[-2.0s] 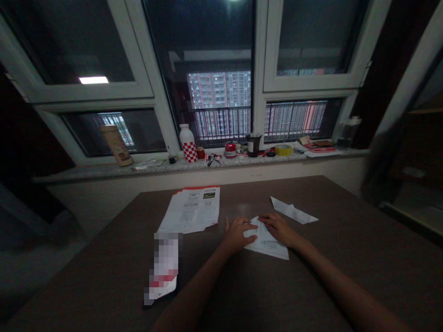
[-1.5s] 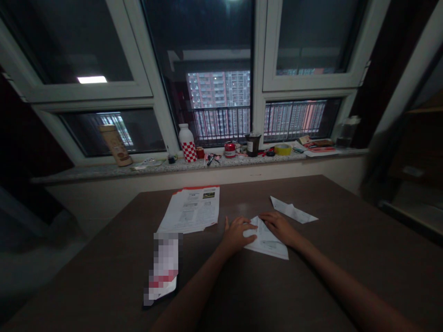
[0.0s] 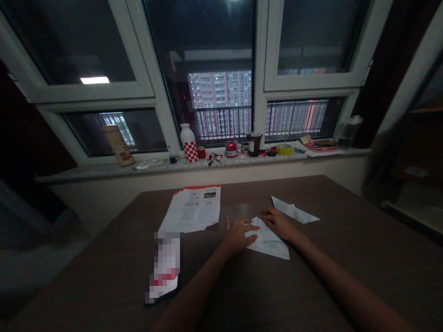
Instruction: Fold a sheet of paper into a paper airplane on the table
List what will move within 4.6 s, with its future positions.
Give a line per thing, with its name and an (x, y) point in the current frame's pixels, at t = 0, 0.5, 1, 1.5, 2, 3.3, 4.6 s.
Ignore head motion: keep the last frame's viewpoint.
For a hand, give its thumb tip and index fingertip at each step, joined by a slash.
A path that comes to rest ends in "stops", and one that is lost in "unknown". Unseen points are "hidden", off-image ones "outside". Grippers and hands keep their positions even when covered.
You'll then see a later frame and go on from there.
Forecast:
right hand: (264, 220)/(257, 217) (261, 218)/(259, 219) (260, 216)/(259, 217) (264, 221)/(259, 217) (263, 222)/(260, 220) (269, 230)/(262, 225) (267, 227)/(261, 224)

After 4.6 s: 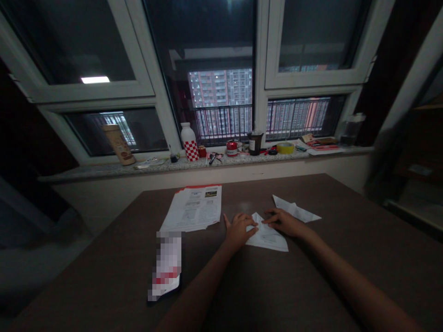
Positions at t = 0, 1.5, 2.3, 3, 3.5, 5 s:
right hand: (269, 226)/(263, 223) (273, 228)/(269, 227) (262, 232)/(259, 219) (264, 226)/(260, 220) stops

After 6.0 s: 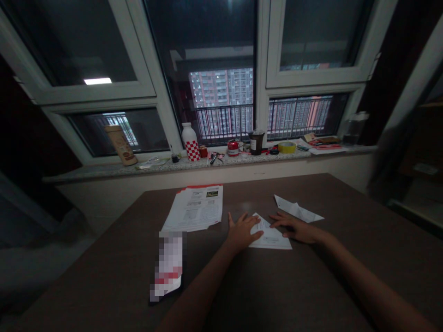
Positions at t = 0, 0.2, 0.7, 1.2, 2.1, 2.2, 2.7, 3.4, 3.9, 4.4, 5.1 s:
folded white paper with red edge: (266, 235) (266, 235) (260, 229) (260, 228) (260, 228) (260, 227) (260, 228) (261, 228) (260, 227) (259, 227) (258, 238)
left hand: (263, 233)/(262, 220) (263, 233)/(262, 220) (255, 225)/(259, 220) (258, 228)/(258, 219) (259, 229)/(258, 219) (260, 231)/(258, 220) (267, 238)/(260, 221) (267, 238)/(260, 221) unknown
right hand: (281, 236)/(271, 228) (283, 238)/(272, 227) (278, 241)/(270, 228) (268, 225)/(267, 225) (275, 242)/(268, 228) (270, 232)/(269, 229) (269, 235)/(269, 227) (275, 245)/(266, 227) (276, 242)/(270, 231) (275, 236)/(270, 235) (273, 241)/(269, 238)

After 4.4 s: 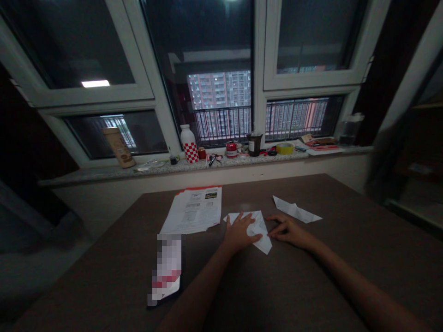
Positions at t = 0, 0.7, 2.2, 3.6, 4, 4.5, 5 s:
folded white paper with red edge: (257, 228) (256, 239) (257, 238) (255, 237) (254, 234) stops
right hand: (273, 237)/(269, 236) (271, 242)/(267, 239) (266, 221)/(261, 217) (265, 234)/(262, 222) (268, 241)/(262, 223) (270, 248)/(262, 224) (271, 251)/(261, 226)

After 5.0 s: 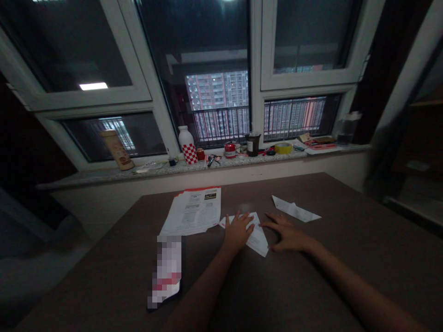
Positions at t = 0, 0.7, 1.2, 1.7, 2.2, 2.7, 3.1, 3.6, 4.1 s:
left hand: (254, 225)/(255, 218) (253, 233)/(253, 222) (253, 242)/(254, 228) (250, 232)/(253, 230) (247, 225)/(249, 224) (250, 235)/(255, 229) (253, 239)/(257, 231) (256, 247)/(255, 234) (254, 237)/(255, 236)
right hand: (271, 251)/(261, 226) (270, 235)/(260, 225) (275, 235)/(256, 233) (271, 237)/(256, 233) (269, 235)/(258, 232) (270, 234)/(259, 231) (267, 236)/(258, 232) (265, 241)/(262, 237) (265, 239)/(261, 233)

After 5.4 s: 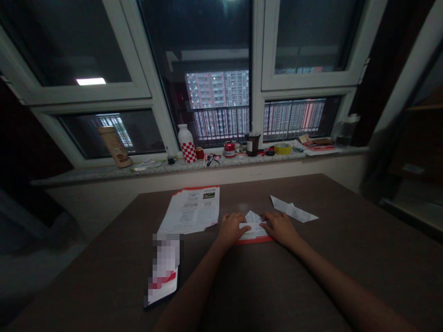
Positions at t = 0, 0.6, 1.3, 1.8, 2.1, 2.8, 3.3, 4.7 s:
left hand: (250, 228)/(247, 224) (249, 227)/(252, 225) (252, 229)/(249, 234) (254, 234)/(253, 229) (256, 231)/(254, 229) (254, 234)/(253, 223) (254, 234)/(253, 223) (254, 234)/(251, 218)
right hand: (262, 224)/(264, 222) (262, 224)/(263, 222) (262, 228)/(257, 225) (262, 230)/(256, 222) (262, 230)/(255, 223) (260, 223)/(257, 221) (260, 225)/(258, 221) (260, 233)/(256, 226)

